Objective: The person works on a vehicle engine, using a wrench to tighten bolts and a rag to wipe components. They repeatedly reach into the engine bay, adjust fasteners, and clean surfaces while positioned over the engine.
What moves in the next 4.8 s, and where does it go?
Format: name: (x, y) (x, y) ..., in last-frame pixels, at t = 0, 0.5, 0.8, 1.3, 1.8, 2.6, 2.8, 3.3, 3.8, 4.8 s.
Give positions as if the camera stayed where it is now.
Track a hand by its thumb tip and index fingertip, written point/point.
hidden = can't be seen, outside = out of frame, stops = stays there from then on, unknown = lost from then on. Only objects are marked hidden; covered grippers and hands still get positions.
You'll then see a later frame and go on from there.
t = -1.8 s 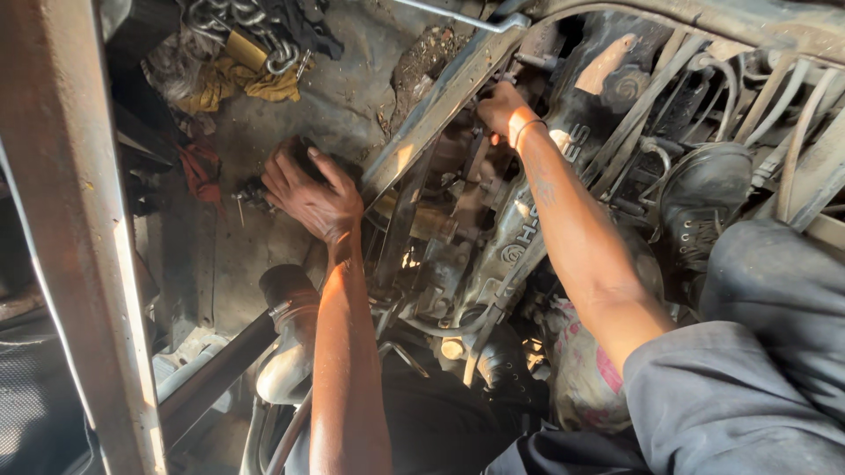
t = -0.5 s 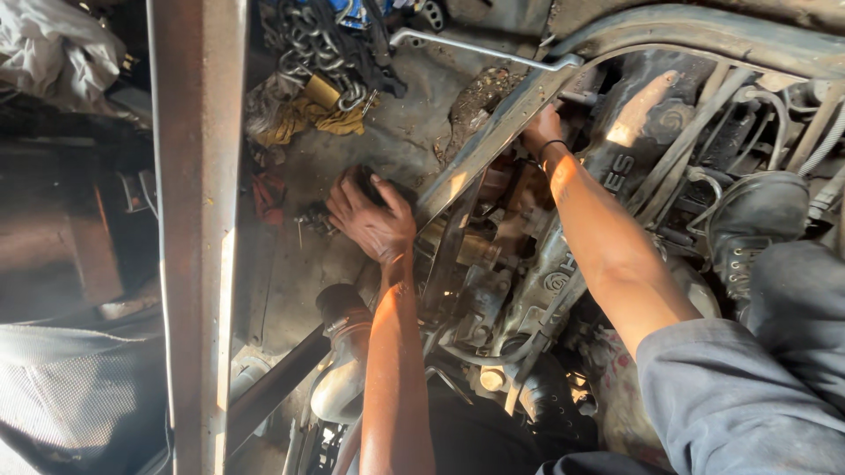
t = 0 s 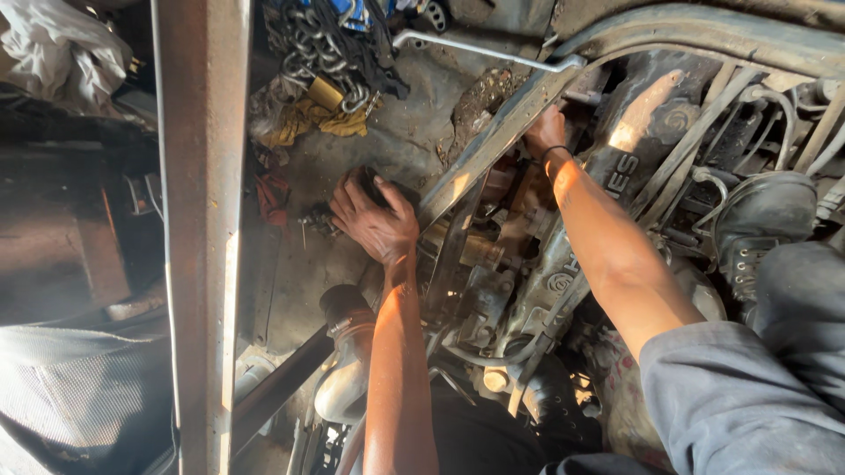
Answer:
thin metal L-shaped key wrench: hidden hidden hidden (539, 125) (529, 137) (531, 142) stops
right hand: (515, 105)/(522, 104) (517, 107)/(519, 104) (519, 104)/(517, 108) (521, 124)/(534, 106) (534, 157)/(531, 149) (549, 161)/(537, 147) (549, 163)/(526, 139) (551, 164)/(525, 138) (549, 162)/(527, 136) (535, 136)/(528, 138)

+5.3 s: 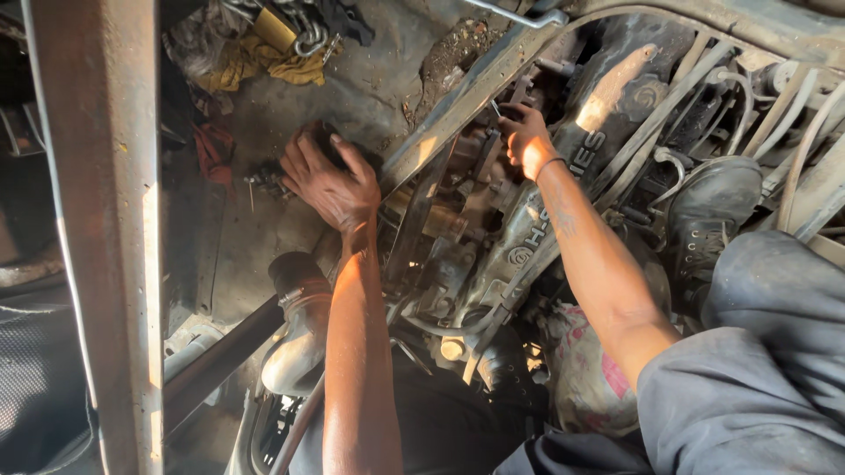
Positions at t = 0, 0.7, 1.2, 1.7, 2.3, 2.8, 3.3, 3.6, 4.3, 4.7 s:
thin metal L-shaped key wrench: (499, 112) (498, 111) (503, 115) (497, 111) (497, 110) (499, 110) (515, 108) (526, 88) (525, 76) hidden
right hand: (496, 113)/(491, 102) (514, 131)/(508, 116) (515, 131)/(518, 119) (497, 117)/(501, 122) (498, 101)/(506, 108) (500, 108)/(506, 115) (533, 123)/(529, 108) (535, 116)/(514, 102) (532, 104)/(535, 97) (536, 100)/(542, 98)

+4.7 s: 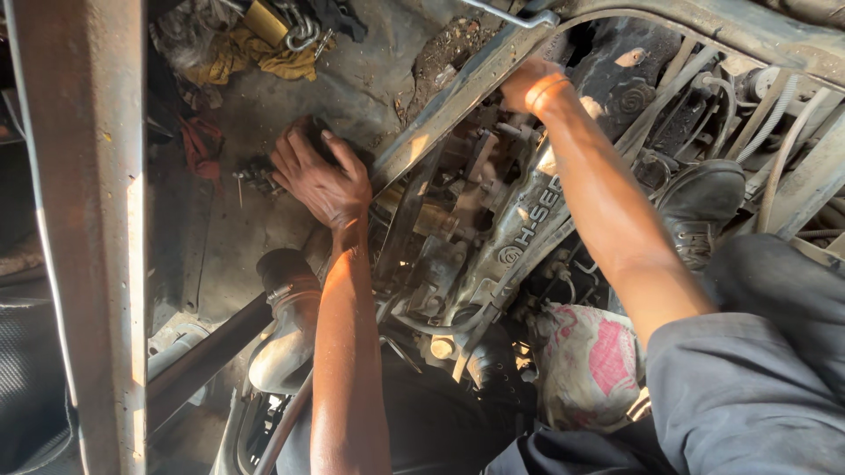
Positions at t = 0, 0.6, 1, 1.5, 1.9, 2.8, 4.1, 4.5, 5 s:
right hand: (527, 101)/(532, 99) (502, 80)/(498, 78) (552, 35)/(523, 45) (532, 27)/(517, 25) (553, 34)/(525, 64) (586, 55)/(552, 91) (557, 50)/(540, 83) (573, 60)/(554, 91) (544, 38)/(524, 48)

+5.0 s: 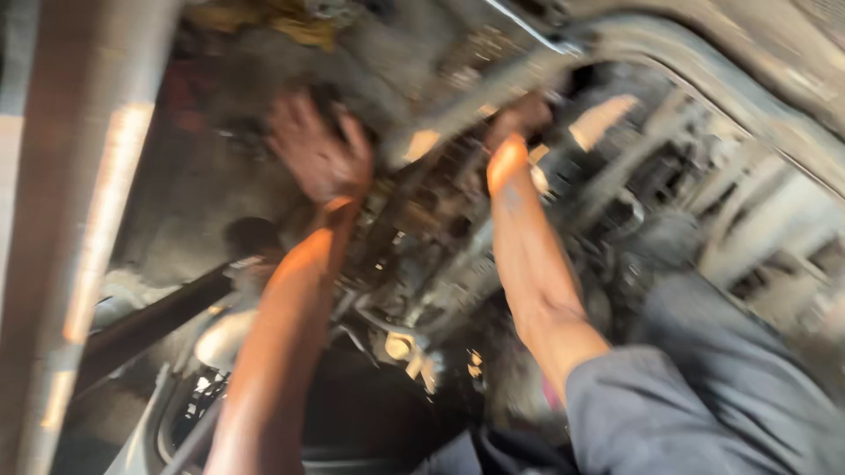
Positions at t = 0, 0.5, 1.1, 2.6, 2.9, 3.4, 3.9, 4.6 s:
long silver offset ring spanner: (510, 15) (510, 15) (510, 15) (510, 15) (510, 15) (490, 4) (585, 155) (593, 152)
thin metal L-shaped key wrench: hidden hidden hidden (521, 119) (538, 132) (531, 125) (539, 121) (520, 123)
left hand: (343, 109)/(303, 76) (347, 113)/(311, 75) (345, 111)/(311, 75) (356, 107)/(321, 71) (540, 141)/(533, 139) (517, 96)/(535, 97) (521, 96)/(533, 96) (565, 104)/(550, 108)
right hand: (552, 64)/(532, 69) (557, 65)/(546, 63) (506, 72)/(506, 66) (547, 84)/(527, 97) (546, 92)/(534, 97) (519, 35)/(528, 16) (602, 167)/(601, 164) (613, 158)/(615, 169)

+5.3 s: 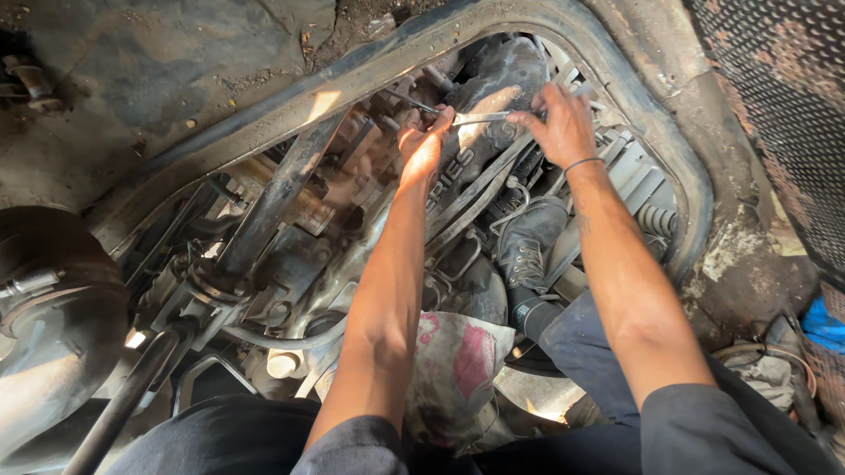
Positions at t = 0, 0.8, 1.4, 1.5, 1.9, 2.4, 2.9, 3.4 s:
long silver offset ring spanner: (491, 117) (490, 106) (492, 108) (491, 110) (486, 95) (480, 109) (484, 123) (482, 133)
left hand: (457, 94)/(448, 93) (447, 88)/(442, 94) (449, 76)/(436, 77) (449, 73)/(438, 76) (428, 60)/(440, 65) (419, 68)/(434, 65) (422, 63)/(434, 66) (426, 58)/(434, 65)
right hand: (509, 118)/(541, 108) (499, 105)/(520, 95) (498, 108)/(519, 105) (498, 107)/(519, 103) (497, 89)/(515, 77) (494, 111)/(507, 110) (491, 129)/(505, 147) (487, 136)/(503, 170)

